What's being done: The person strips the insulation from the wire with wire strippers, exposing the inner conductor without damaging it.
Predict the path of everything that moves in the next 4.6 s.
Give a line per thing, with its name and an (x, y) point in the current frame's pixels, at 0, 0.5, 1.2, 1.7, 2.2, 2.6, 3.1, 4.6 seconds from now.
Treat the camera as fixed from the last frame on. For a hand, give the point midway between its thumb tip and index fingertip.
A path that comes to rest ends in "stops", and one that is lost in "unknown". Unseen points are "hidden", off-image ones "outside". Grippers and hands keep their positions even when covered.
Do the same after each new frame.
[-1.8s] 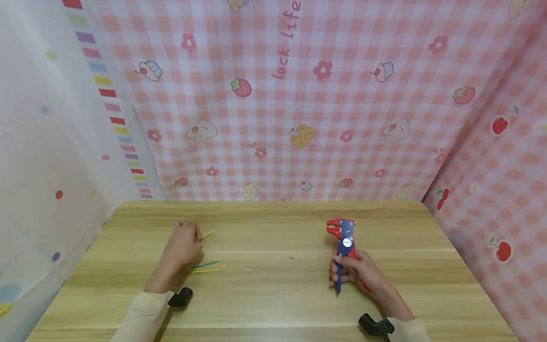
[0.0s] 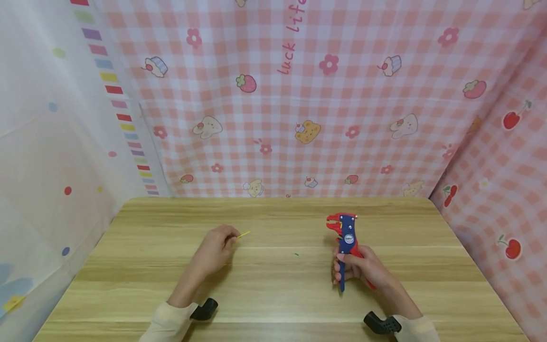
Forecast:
red and blue wire stripper: (347, 238) (340, 241) (330, 245) (325, 247) (320, 248) (316, 249) (314, 251) (312, 254)
short yellow wire: (240, 236) (247, 237) (255, 237) (260, 237) (267, 238) (273, 237) (278, 238) (280, 240)
left hand: (238, 235) (244, 235) (251, 237) (257, 235) (263, 236) (269, 236) (273, 236) (276, 239)
right hand: (331, 252) (324, 254) (316, 260) (311, 262) (307, 264) (303, 265) (301, 267) (299, 269)

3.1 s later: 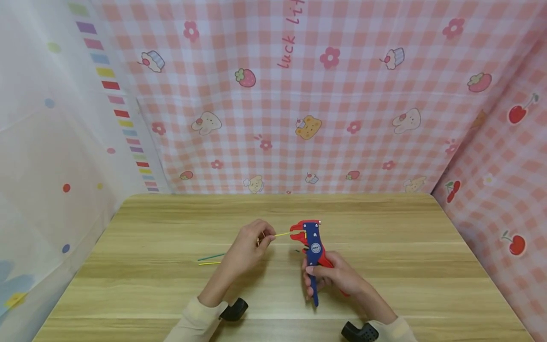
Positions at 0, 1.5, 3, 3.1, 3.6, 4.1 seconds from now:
red and blue wire stripper: (315, 248) (313, 251) (314, 248) (317, 246) (326, 242) (333, 240)
short yellow wire: (279, 235) (280, 238) (279, 236) (277, 236) (273, 235) (261, 235)
left hand: (273, 234) (276, 236) (274, 235) (273, 234) (270, 234) (258, 235)
right hand: (302, 265) (300, 267) (300, 260) (301, 259) (310, 254) (315, 252)

